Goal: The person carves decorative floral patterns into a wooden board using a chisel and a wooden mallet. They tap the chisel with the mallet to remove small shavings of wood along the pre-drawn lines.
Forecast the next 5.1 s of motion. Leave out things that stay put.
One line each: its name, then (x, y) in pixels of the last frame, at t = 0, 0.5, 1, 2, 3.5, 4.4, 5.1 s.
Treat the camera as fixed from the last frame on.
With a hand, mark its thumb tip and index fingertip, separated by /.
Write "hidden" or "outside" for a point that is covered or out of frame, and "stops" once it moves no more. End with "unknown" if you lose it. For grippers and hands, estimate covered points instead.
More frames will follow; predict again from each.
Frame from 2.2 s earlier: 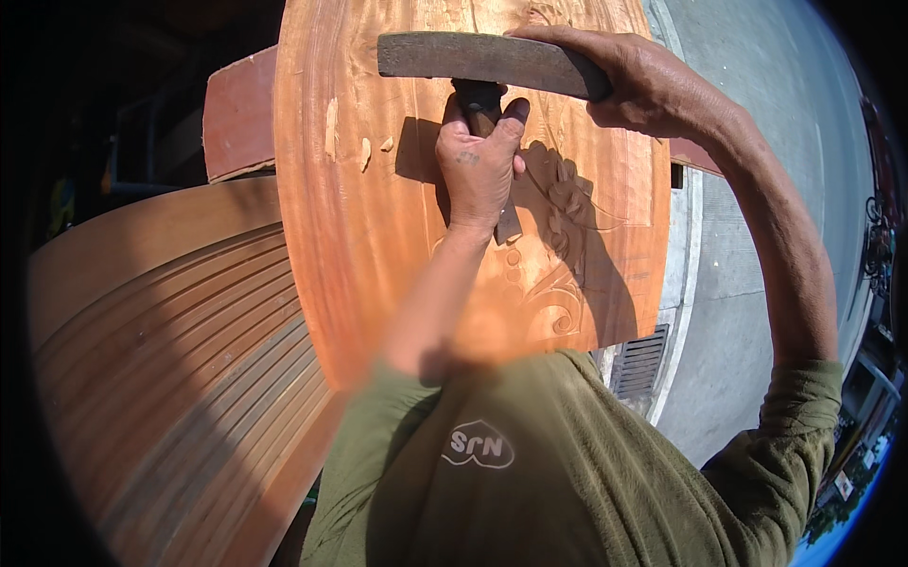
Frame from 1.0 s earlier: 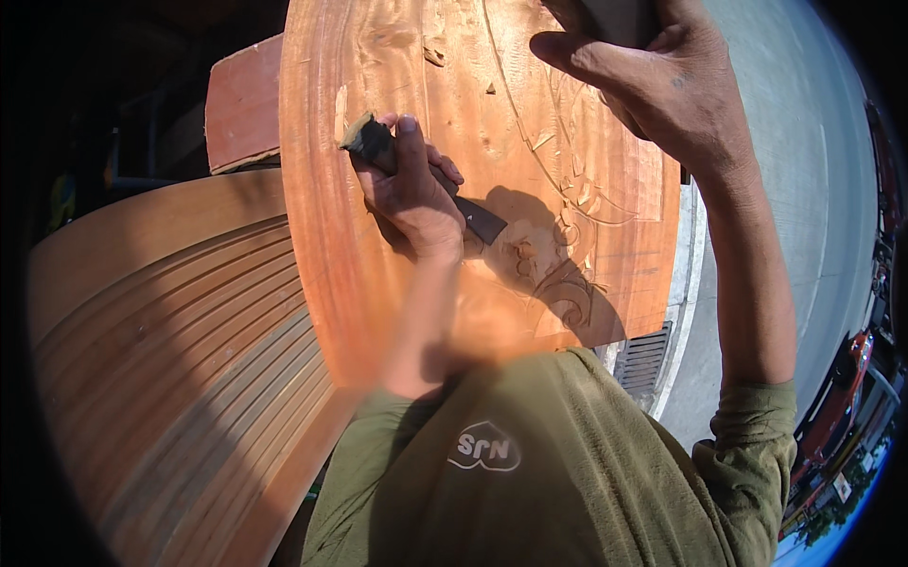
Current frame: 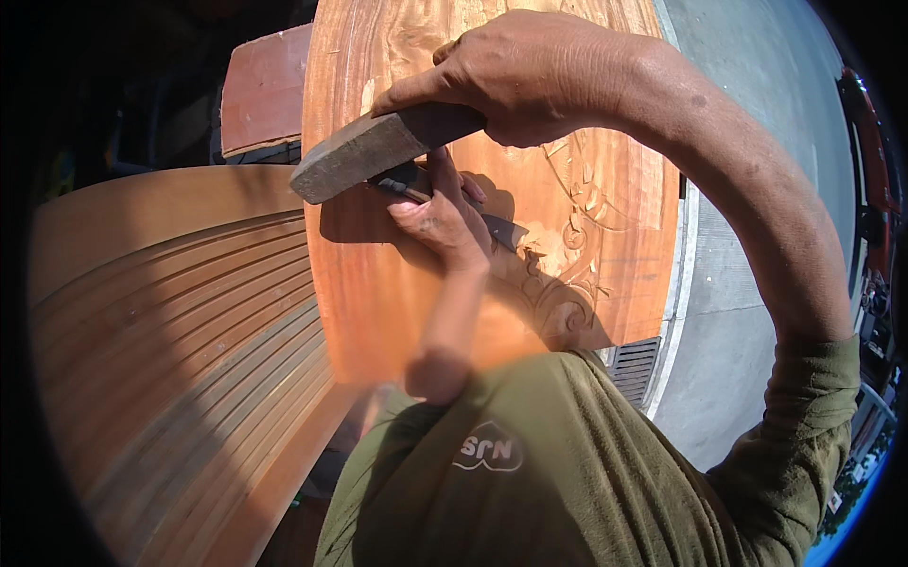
chisel with black-wrapped handle: (440, 204) (452, 208) (463, 211) (475, 270) (432, 238) (448, 249) (411, 238)
dark wooden block mallet: (390, 142) (339, 107) (387, 162) (654, 270) (313, 181) (214, 123) (272, 190)
left hand: (438, 144)/(422, 146) (439, 156)/(422, 157) (440, 159)/(439, 162) (502, 268)/(488, 231) (415, 182)/(415, 199) (429, 200)/(433, 221) (422, 205)/(421, 191)
right hand: (476, 106)/(393, 59) (492, 92)/(396, 41) (481, 121)/(372, 102) (630, 299)/(646, 271) (406, 124)/(300, 135) (368, 138)/(220, 119) (384, 207)/(305, 191)

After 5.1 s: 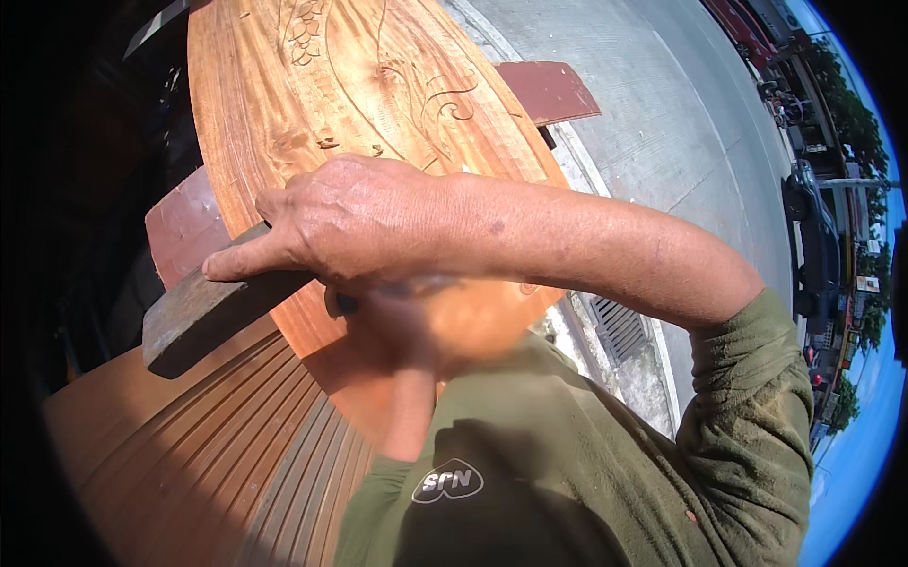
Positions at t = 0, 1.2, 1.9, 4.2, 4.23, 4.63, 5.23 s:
chisel with black-wrapped handle: (355, 301) (436, 295) (487, 342) (368, 283) (368, 283) (365, 285) (378, 283)
dark wooden block mallet: (234, 295) (539, 210) (528, 189) (299, 289) (290, 288) (279, 285) (313, 312)
left hand: (348, 268)/(342, 261) (454, 312)/(426, 261) (509, 340)/(464, 298) (315, 258)/(322, 267) (317, 258)/(323, 267) (320, 263)/(330, 273) (329, 263)/(335, 271)
right hand: (321, 267)/(259, 285) (520, 246)/(556, 206) (524, 244)/(538, 206) (326, 207)/(265, 248) (329, 201)/(268, 244) (320, 196)/(264, 248) (321, 226)/(279, 292)

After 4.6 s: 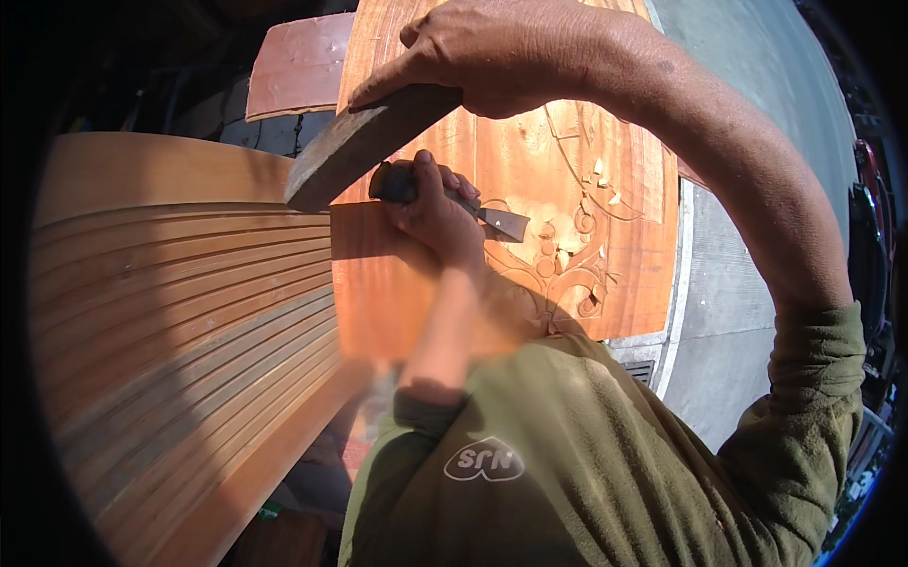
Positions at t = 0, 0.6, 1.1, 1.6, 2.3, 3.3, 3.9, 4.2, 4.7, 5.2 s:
chisel with black-wrapped handle: (450, 203) (463, 208) (467, 215) (468, 215) (462, 259) (484, 179) (519, 162) (525, 165) (499, 172) (544, 165)
dark wooden block mallet: (369, 139) (385, 183) (360, 176) (295, 134) (363, 129) (446, 30) (577, 35) (542, 64) (533, 32) (659, 78)
left hand: (421, 154)/(424, 170) (431, 159)/(430, 171) (442, 165)/(440, 176) (443, 166)/(443, 178) (443, 214)/(450, 231) (481, 116)/(483, 137) (543, 109)/(544, 148) (547, 112)/(547, 137) (507, 104)/(507, 133) (580, 115)/(571, 137)
right hand: (467, 85)/(379, 96) (450, 109)/(365, 143) (442, 107)/(364, 125) (382, 99)/(284, 102) (465, 120)/(387, 117) (574, 95)/(498, 44) (615, 86)/(572, 10) (612, 90)/(570, 13) (598, 100)/(569, 19) (643, 101)/(661, 41)

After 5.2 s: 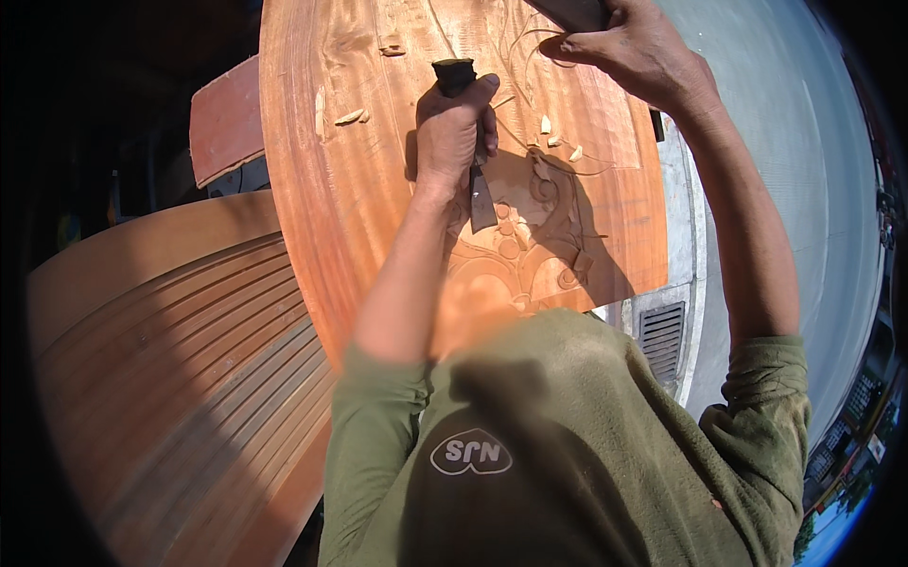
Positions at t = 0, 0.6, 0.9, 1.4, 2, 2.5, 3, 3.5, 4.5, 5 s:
chisel with black-wrapped handle: (470, 146) (485, 150) (494, 156) (512, 155) (514, 168) (526, 178) (521, 167) (524, 168) (525, 323) (456, 335)
dark wooden block mallet: (567, 10) (519, 56) (522, 61) (589, 42) (553, 83) (633, 69) (579, 92) (626, 60) (680, 193) (682, 194)
left hand: (494, 80)/(492, 108) (519, 95)/(514, 112) (535, 104)/(524, 120) (562, 110)/(548, 129) (566, 127)/(560, 147) (599, 156)/(573, 169) (586, 137)/(564, 147) (586, 141)/(567, 149) (520, 342)/(537, 285) (488, 337)/(463, 294)
right hand: (552, 43)/outside (589, 100)/(545, 38) (601, 116)/(549, 48) (633, 113)/(616, 47) (615, 148)/(584, 74) (650, 152)/(657, 81) (624, 171)/(613, 91) (640, 142)/(651, 69) (632, 234)/(658, 211) (629, 230)/(656, 216)

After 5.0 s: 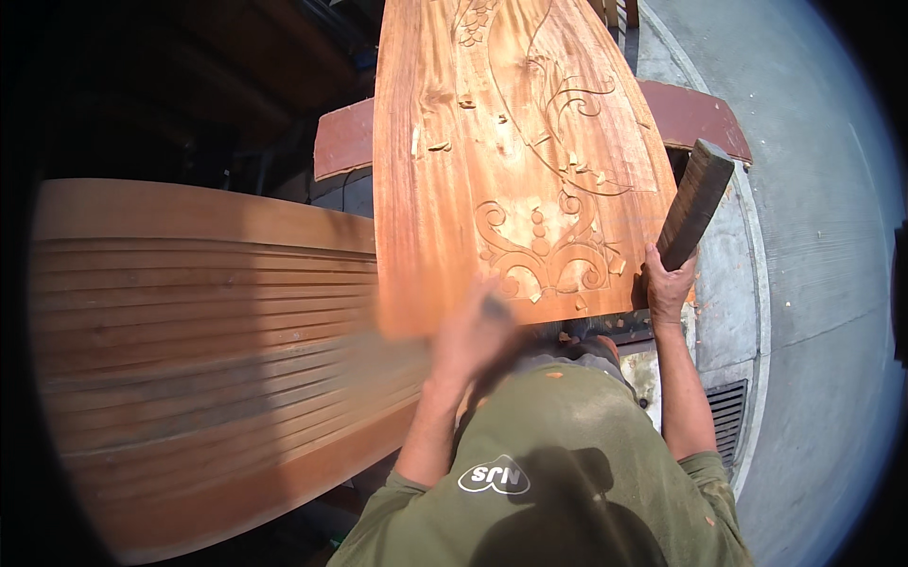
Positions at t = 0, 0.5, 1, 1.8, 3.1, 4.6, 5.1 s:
chisel with black-wrapped handle: (491, 312) (465, 336) (463, 332) (434, 166) (501, 122) (508, 138) (489, 145)
dark wooden block mallet: (694, 207) (704, 204) (702, 206) (684, 207) (559, 23) (461, 59) (537, 39)
left hand: (518, 320)/(501, 277) (481, 334)/(459, 289) (483, 336)/(462, 291) (424, 133)/(448, 132) (502, 87)/(501, 97) (498, 103)/(510, 108) (488, 113)/(501, 118)
right hand: (651, 244)/(676, 232) (662, 238)/(677, 235) (662, 240)/(679, 235) (652, 245)/(670, 232) (553, 53)/(528, 31) (523, 73)/(488, 51) (556, 75)/(548, 29)

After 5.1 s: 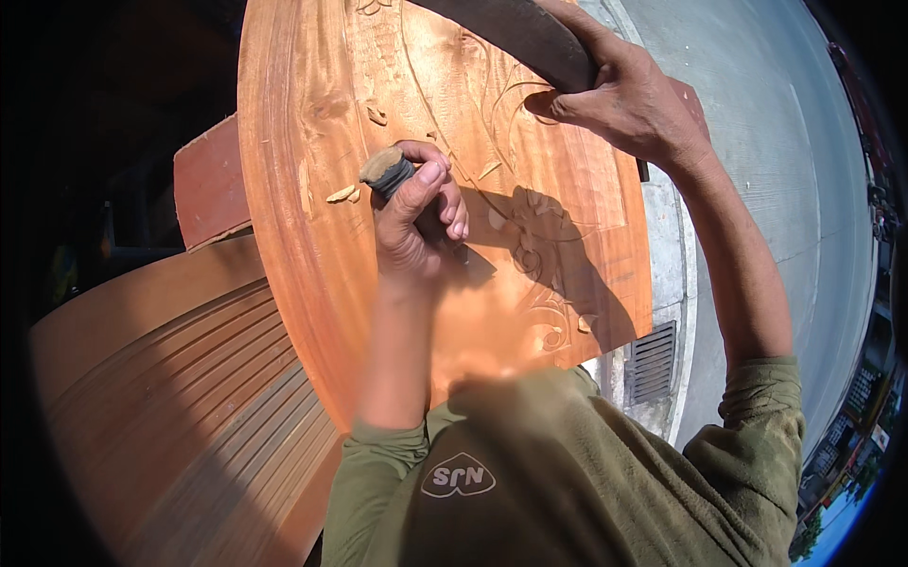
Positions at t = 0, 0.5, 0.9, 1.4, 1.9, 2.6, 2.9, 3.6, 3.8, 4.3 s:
chisel with black-wrapped handle: (420, 215) (424, 186) (428, 173) (426, 172) (435, 185) (431, 184) (440, 184) (439, 201) stops
dark wooden block mallet: (511, 26) (718, 136) (699, 9) (499, 9) (379, 105) (470, 13) outside (336, 73) (359, 125) (365, 112)
left hand: (416, 160)/(434, 159) (374, 105)/(387, 134) (409, 96)/(409, 116) (415, 116)/(419, 115) (414, 123)/(421, 129) (413, 126)/(420, 138) (420, 129)/(426, 134) (413, 146)/(423, 147) (423, 147)/(425, 147) (418, 150)/(423, 156)
right hand: (538, 98)/(530, 10) (680, 226)/(707, 153) unknown

